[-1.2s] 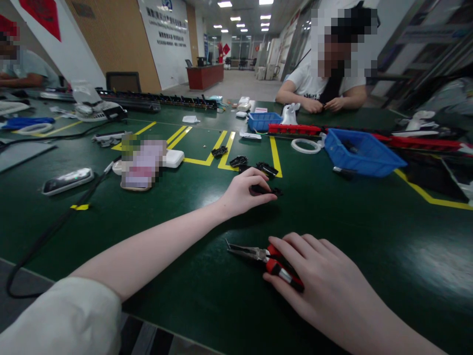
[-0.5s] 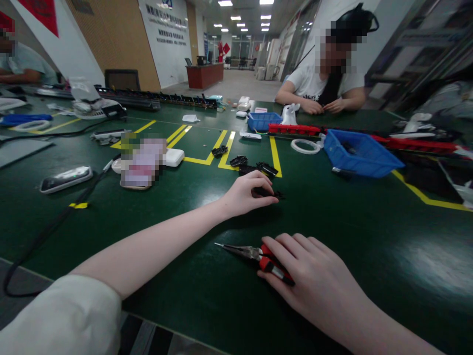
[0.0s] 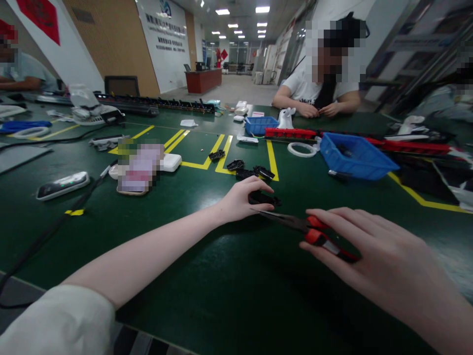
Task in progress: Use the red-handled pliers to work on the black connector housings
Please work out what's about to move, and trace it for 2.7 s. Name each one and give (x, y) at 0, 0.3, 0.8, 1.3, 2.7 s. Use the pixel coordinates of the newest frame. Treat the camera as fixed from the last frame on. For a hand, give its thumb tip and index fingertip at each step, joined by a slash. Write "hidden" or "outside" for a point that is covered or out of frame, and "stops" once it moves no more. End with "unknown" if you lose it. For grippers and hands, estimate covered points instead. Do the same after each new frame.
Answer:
red-handled needle-nose pliers: (308, 228) (322, 213) (328, 215) (316, 214) (389, 203)
black connector housing: (263, 198) (263, 199) (266, 199) (267, 200) (335, 182)
left hand: (273, 207)/(275, 194) (273, 209)/(280, 190) (274, 208)/(279, 190) (272, 208)/(282, 192) (265, 182)/(268, 177)
right hand: (315, 239)/(310, 215) (325, 224)/(326, 205) (337, 222)/(328, 201) (332, 218)/(319, 202) (395, 210)/(396, 194)

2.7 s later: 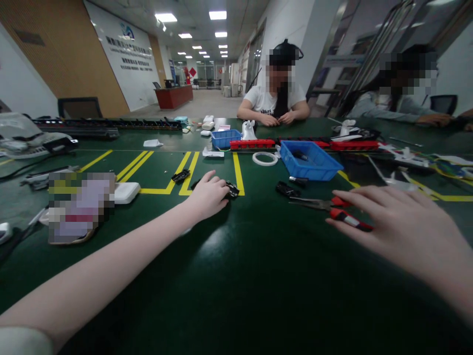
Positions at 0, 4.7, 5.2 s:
red-handled needle-nose pliers: (331, 207) (283, 265) (283, 265)
black connector housing: (231, 189) (253, 176) (253, 176)
left hand: (228, 199)/(230, 193) (215, 236)/(229, 215) (218, 244)/(231, 220)

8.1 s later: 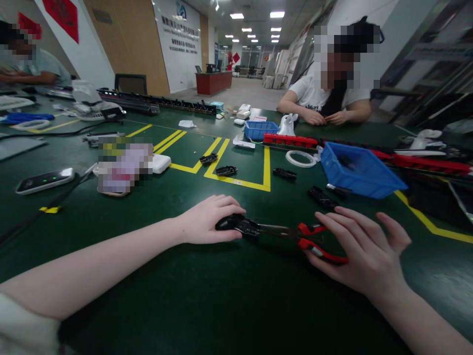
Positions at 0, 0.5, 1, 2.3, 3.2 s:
red-handled needle-nose pliers: (302, 237) (290, 239) (289, 240) (290, 237) (286, 225)
black connector housing: (242, 226) (242, 229) (245, 225) (251, 224) (246, 211)
left hand: (240, 233)/(249, 212) (236, 234)/(244, 224) (235, 239)/(244, 233) (241, 240)/(248, 236) (240, 243)/(248, 240)
right hand: (311, 242)/(317, 213) (297, 248)/(299, 227) (298, 249)/(299, 228) (300, 253)/(298, 230) (298, 257)/(301, 241)

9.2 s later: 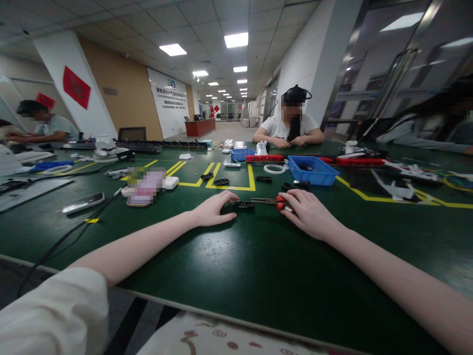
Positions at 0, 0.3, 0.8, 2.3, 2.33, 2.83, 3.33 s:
red-handled needle-nose pliers: (279, 202) (280, 206) (278, 209) (280, 217) stops
black connector housing: (243, 205) (245, 205) (246, 210) (247, 219) stops
left hand: (236, 217)/(240, 202) (242, 214)/(245, 202) (249, 215)/(251, 213) (250, 229)/(251, 215) (250, 229)/(252, 215) (251, 229)/(256, 217) (251, 229)/(256, 217)
right hand: (282, 211)/(280, 196) (279, 212)/(283, 201) (278, 216)/(280, 206) (281, 224)/(279, 213) stops

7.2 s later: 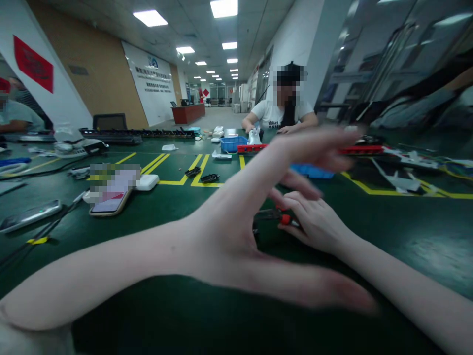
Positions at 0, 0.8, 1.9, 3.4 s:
left hand: (305, 231)/(305, 170) (244, 234)/(250, 219) (243, 227)/(246, 222) (244, 227)/(250, 225)
right hand: (281, 222)/(279, 204) (278, 228)/(279, 210) (282, 227)/(280, 210) (281, 227)/(284, 216)

